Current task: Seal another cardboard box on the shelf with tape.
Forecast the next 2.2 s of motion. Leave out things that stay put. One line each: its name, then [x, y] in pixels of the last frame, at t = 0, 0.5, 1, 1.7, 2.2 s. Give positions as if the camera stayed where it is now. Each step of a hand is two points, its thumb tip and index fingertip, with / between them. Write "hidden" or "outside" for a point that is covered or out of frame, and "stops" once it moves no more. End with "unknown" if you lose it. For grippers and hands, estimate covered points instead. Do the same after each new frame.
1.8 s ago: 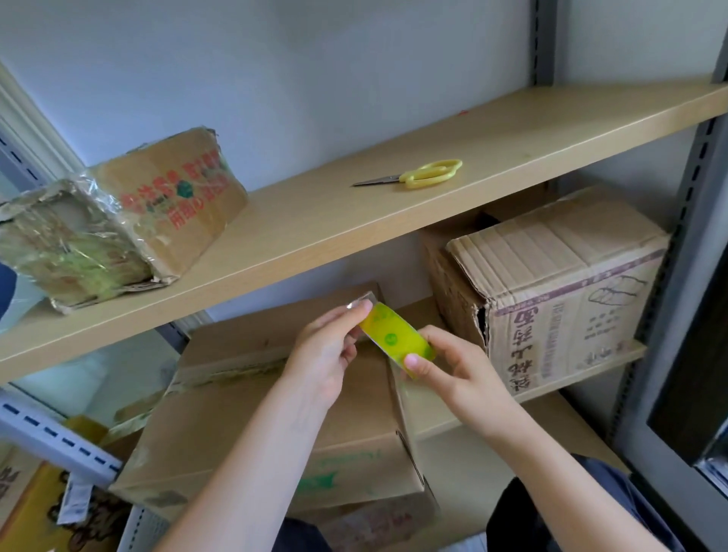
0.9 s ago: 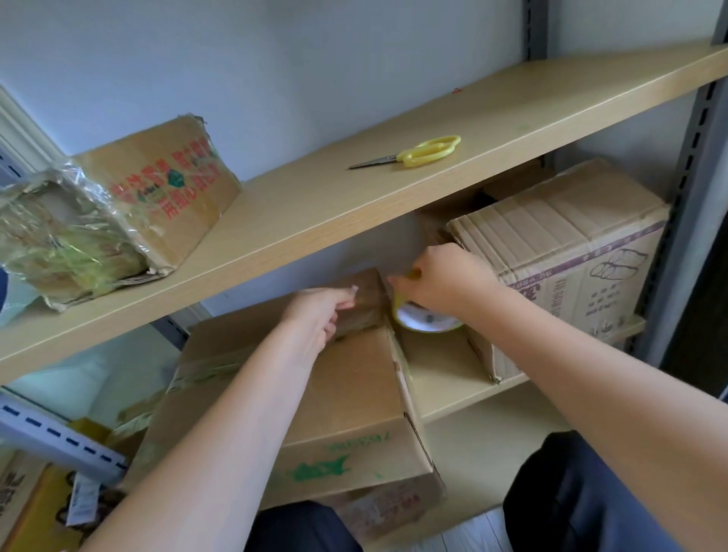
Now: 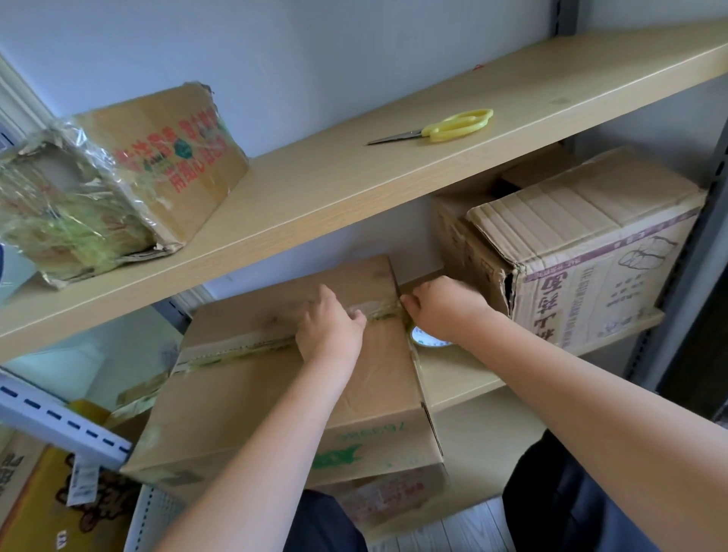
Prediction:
yellow-green tape roll: [430, 332] [434, 317] [437, 323] [448, 319] [442, 322]
left hand: [353, 308]/[336, 301] [402, 296]/[374, 270] [396, 305]/[378, 268] [410, 292]/[401, 266] [436, 323]/[449, 332]
right hand: [405, 291]/[420, 303] [460, 291]/[452, 289] [456, 295]/[432, 301] [478, 340]/[473, 363] [430, 119]/[440, 117]

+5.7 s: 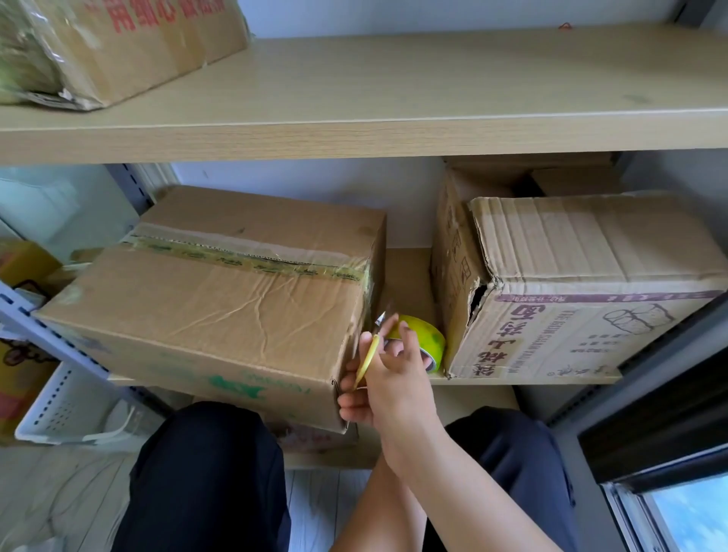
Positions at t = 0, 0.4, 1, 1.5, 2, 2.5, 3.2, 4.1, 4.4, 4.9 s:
yellow-green tape roll: hidden hidden [446, 359] [398, 342] [324, 277] [349, 256] [346, 235] [341, 219] stops
yellow-handled scissors: [373, 347] [387, 283] [419, 237] [447, 65] [464, 72] stops
cardboard box with green print: [227, 302] [227, 302] [227, 302] [227, 302] [227, 302] [227, 302] [227, 302] [242, 311] [245, 306] [304, 311]
right hand: [368, 341]/[354, 355] [380, 286]/[368, 310] [411, 254]/[452, 262] [453, 63]/[486, 32] [277, 138]/[316, 125] [315, 118]/[314, 124] [306, 95]/[324, 96] [398, 304]/[374, 298] [346, 270]/[355, 283] [389, 250]/[401, 261]

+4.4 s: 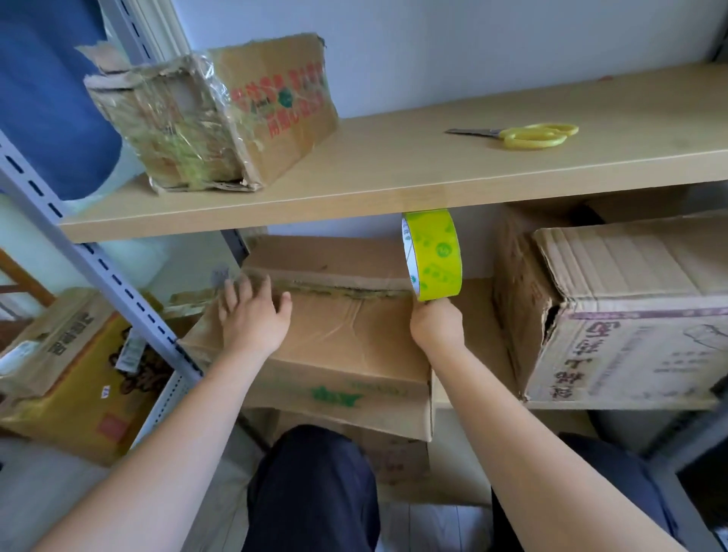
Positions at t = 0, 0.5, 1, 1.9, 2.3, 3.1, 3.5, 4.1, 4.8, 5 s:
cardboard box with green print: [324, 336] [375, 339] [372, 340] [366, 339] [371, 337] [363, 325] [359, 326] [352, 359] [410, 459] [405, 463]
left hand: [283, 290]/[263, 274] [278, 277]/[255, 317] [290, 278]/[275, 309] [264, 303]/[252, 309] [249, 319]/[247, 331] [226, 313]/[235, 324] [234, 348]/[226, 360] [259, 422]/[206, 409] outside/[156, 509] outside/[162, 488]
right hand: [420, 298]/[427, 310] [457, 279]/[468, 289] [409, 288]/[432, 262] [393, 304]/[409, 274] [456, 305]/[484, 314] [447, 287]/[467, 279] [445, 294]/[469, 267] [467, 386]/[465, 337] [636, 458]/[585, 379] [615, 432]/[565, 368]

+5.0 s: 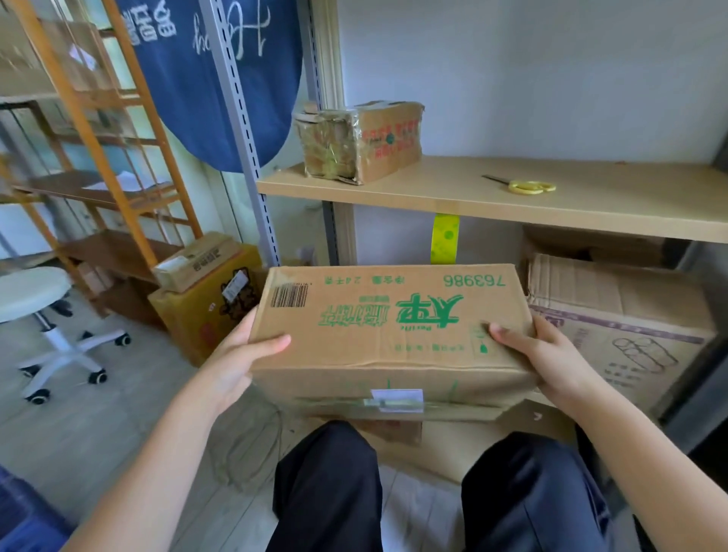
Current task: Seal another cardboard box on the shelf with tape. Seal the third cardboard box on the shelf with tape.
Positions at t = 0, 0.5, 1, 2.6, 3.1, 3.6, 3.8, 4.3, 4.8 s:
cardboard box with green print: [392, 336] [380, 338] [371, 348] [383, 309] [382, 277] [374, 285] stops
cardboard box with purple print: [614, 324] [614, 324] [614, 324] [614, 324] [614, 324] [577, 335] [579, 340] [561, 341] [556, 334]
left hand: [292, 339]/[284, 297] [284, 364]/[276, 303] [277, 347]/[264, 330] [318, 264]/[307, 266] [348, 256]/[353, 245] [528, 277]/[515, 259] [550, 290]/[525, 267] [541, 315]/[530, 311] [536, 329]/[540, 342]
right hand: [495, 330]/[492, 310] [475, 312]/[478, 297] [454, 386]/[473, 343] [448, 273]/[471, 281] [452, 275]/[459, 263] [624, 282]/[629, 266] [664, 306]/[693, 312] [667, 318]/[689, 323] [571, 335]/[625, 291]

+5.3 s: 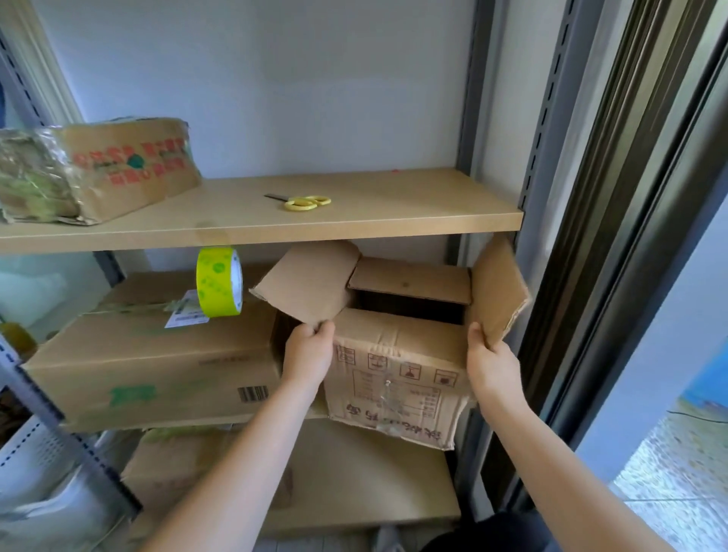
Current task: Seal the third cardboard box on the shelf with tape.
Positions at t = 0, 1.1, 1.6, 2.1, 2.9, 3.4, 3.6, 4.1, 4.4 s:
cardboard box with purple print: [398, 341] [347, 343] [357, 345] [368, 340] [367, 328] [364, 326] [373, 328] [367, 328] [363, 325]
left hand: [326, 320]/[335, 336] [273, 307]/[273, 323] [330, 341]/[298, 359] [362, 332]/[327, 343] [317, 305]/[297, 310] [303, 282]/[277, 291] [307, 274]/[283, 256] [297, 302]/[311, 282] [181, 334]/[187, 320]
right hand: [475, 323]/[470, 326] [408, 339]/[421, 305] [409, 318]/[422, 326] [399, 362]/[419, 307] [384, 330]/[421, 288] [398, 311]/[410, 283] [403, 303]/[412, 277] [411, 282]/[438, 282] [372, 281]/[385, 259]

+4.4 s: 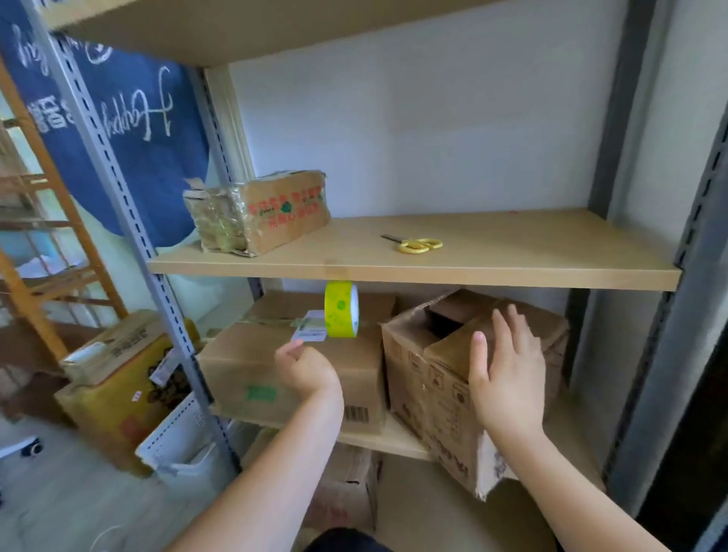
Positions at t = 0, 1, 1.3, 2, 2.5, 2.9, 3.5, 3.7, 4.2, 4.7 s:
yellow-green tape roll: [341, 310] [323, 305] [318, 286] [454, 427] [397, 400] [418, 384] [420, 371] [421, 373] [422, 379] [418, 380]
cardboard box with purple print: [466, 376] [483, 354] stops
left hand: [303, 354]/[309, 343] [332, 258]/[338, 271] [319, 239]/[329, 250] [471, 434]/[450, 454] [434, 417]/[409, 424] [453, 386]/[427, 400] [452, 373]/[429, 387] [454, 375]/[432, 389] [461, 384]/[438, 383] [452, 380]/[440, 389]
right hand: [480, 331]/[496, 309] [332, 257]/[337, 273] [322, 232]/[331, 243] [517, 412]/[510, 407] [515, 397]/[508, 391] [514, 374]/[514, 366] [494, 360]/[541, 356] [479, 361]/[495, 375] [471, 369]/[488, 385] [472, 369]/[483, 389]

